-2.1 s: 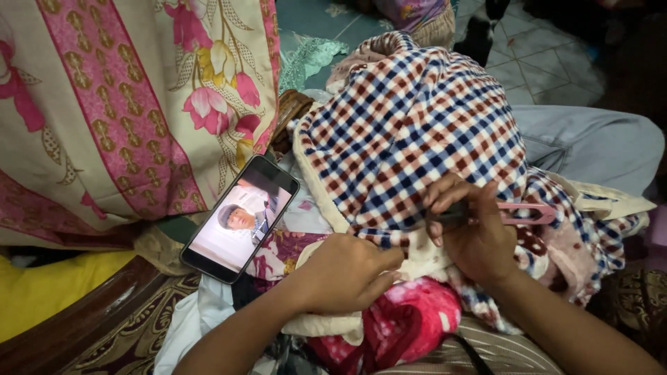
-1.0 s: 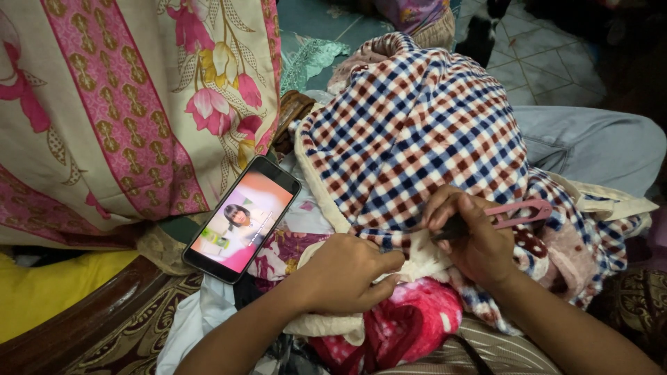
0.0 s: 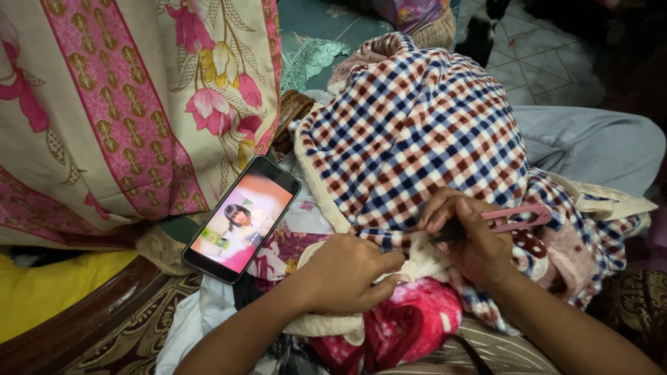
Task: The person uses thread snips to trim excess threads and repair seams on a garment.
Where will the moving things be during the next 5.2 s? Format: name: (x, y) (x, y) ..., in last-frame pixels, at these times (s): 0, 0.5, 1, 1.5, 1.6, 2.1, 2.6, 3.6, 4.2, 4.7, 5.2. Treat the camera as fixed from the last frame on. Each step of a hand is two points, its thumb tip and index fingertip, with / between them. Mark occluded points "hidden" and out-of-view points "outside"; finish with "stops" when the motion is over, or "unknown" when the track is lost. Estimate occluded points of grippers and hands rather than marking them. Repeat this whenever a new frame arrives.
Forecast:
pink thread snips: (490, 222) (490, 223) (494, 221) (516, 292) (513, 306) (484, 247) (479, 239) (472, 236) (478, 237) (478, 238) (470, 238)
left hand: (389, 279)/(391, 268) (388, 279)/(389, 269) (434, 295)/(414, 261) (413, 269)/(407, 259) (414, 269)/(408, 261) (405, 268)/(407, 266) (406, 274)/(407, 274) (406, 280)/(409, 282) (410, 271)/(395, 272) (407, 273)/(414, 270) (401, 282)/(414, 277)
right hand: (465, 201)/(436, 233) (464, 202)/(435, 233) (480, 196)/(439, 223) (479, 284)/(445, 281) (482, 303)/(441, 298) (483, 229)/(451, 258) (443, 228)/(460, 254) (436, 224)/(449, 250) (444, 223)/(465, 247) (443, 226)/(464, 250) (438, 224)/(452, 252)

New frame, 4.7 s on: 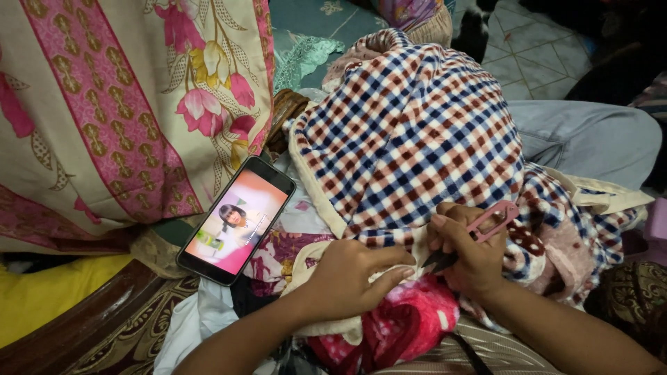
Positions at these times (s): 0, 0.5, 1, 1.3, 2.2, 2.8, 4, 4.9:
pink thread snips: (472, 234) (464, 235) (459, 235) (455, 233) (453, 230) (457, 230) (458, 231) (446, 232)
left hand: (401, 271)/(409, 268) (396, 281)/(409, 276) (397, 281)/(406, 275) (397, 282)/(407, 276) (395, 283)/(406, 279) (395, 284)/(405, 280) (392, 290)/(401, 284) (391, 290)/(397, 286)
right hand: (437, 223)/(458, 247) (432, 221)/(447, 249) (426, 222)/(440, 250) (422, 224)/(437, 252) (420, 220)/(434, 246) (426, 220)/(439, 240) (428, 219)/(438, 240) (417, 225)/(431, 250)

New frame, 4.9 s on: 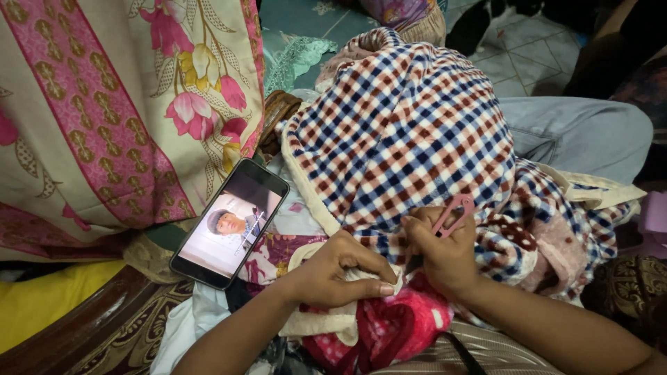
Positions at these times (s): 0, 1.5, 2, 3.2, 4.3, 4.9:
pink thread snips: (440, 231) (438, 235) (433, 235) (476, 231) (446, 243) (429, 238)
left hand: (385, 291)/(391, 286) (383, 298)/(390, 295) (381, 300)/(388, 296) (396, 283)/(381, 266) (378, 286)/(371, 288) (382, 291)/(380, 294)
right hand: (410, 224)/(425, 249) (405, 225)/(418, 249) (400, 228)/(418, 253) (501, 192)/(464, 225) (445, 210)/(434, 244) (403, 224)/(418, 251)

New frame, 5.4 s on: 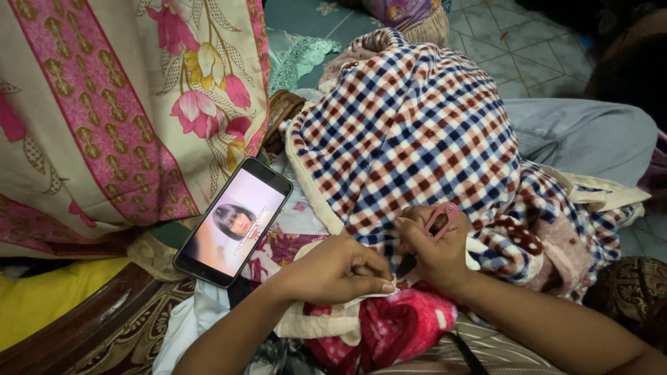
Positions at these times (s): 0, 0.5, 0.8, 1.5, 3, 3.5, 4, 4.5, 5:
left hand: (385, 290)/(382, 295) (380, 299)/(385, 299) (378, 301)/(383, 301) (381, 301)/(383, 302) (374, 280)/(377, 288) (376, 284)/(380, 288) (378, 287)/(381, 290) (376, 293)/(384, 295) (374, 294)/(384, 294)
right hand: (400, 223)/(419, 250) (402, 221)/(416, 247) (395, 231)/(410, 258) (389, 234)/(415, 260) (412, 203)/(427, 240) (400, 212)/(423, 244) (395, 216)/(419, 248) stops

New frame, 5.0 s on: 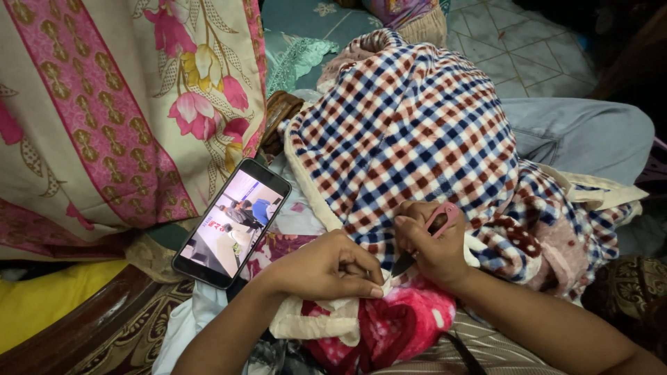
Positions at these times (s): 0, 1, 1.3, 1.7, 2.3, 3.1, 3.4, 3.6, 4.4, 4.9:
pink thread snips: (428, 236) (440, 232) (442, 232) (447, 233) (429, 235) stops
left hand: (373, 294)/(383, 294) (380, 273)/(367, 273) (386, 268)/(368, 264) (385, 274)/(368, 273) (380, 286)/(369, 295) (372, 288)/(350, 292) stops
right hand: (393, 217)/(417, 250) (421, 212)/(436, 231) (431, 206)/(437, 233) (442, 205)/(443, 233) (435, 193)/(422, 232) (424, 205)/(422, 239) (422, 208)/(422, 243) (423, 209)/(421, 241) (420, 209)/(420, 242) (419, 211)/(416, 235)

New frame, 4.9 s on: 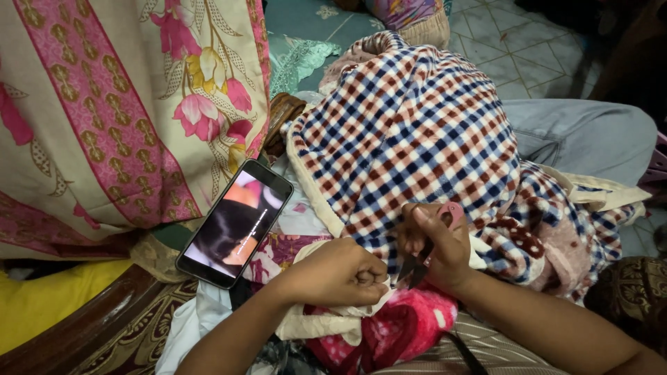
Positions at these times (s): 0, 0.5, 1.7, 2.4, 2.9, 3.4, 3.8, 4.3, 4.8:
left hand: (375, 290)/(351, 296) (377, 292)/(357, 299) (376, 293)/(359, 301) (372, 297)/(360, 304) stops
right hand: (420, 214)/(417, 238) (398, 229)/(422, 250) (401, 225)/(417, 249) (396, 224)/(419, 247) (397, 223)/(413, 246) (395, 225)/(417, 248) (396, 225)/(417, 248) (394, 232)/(415, 254) (393, 232)/(417, 252)

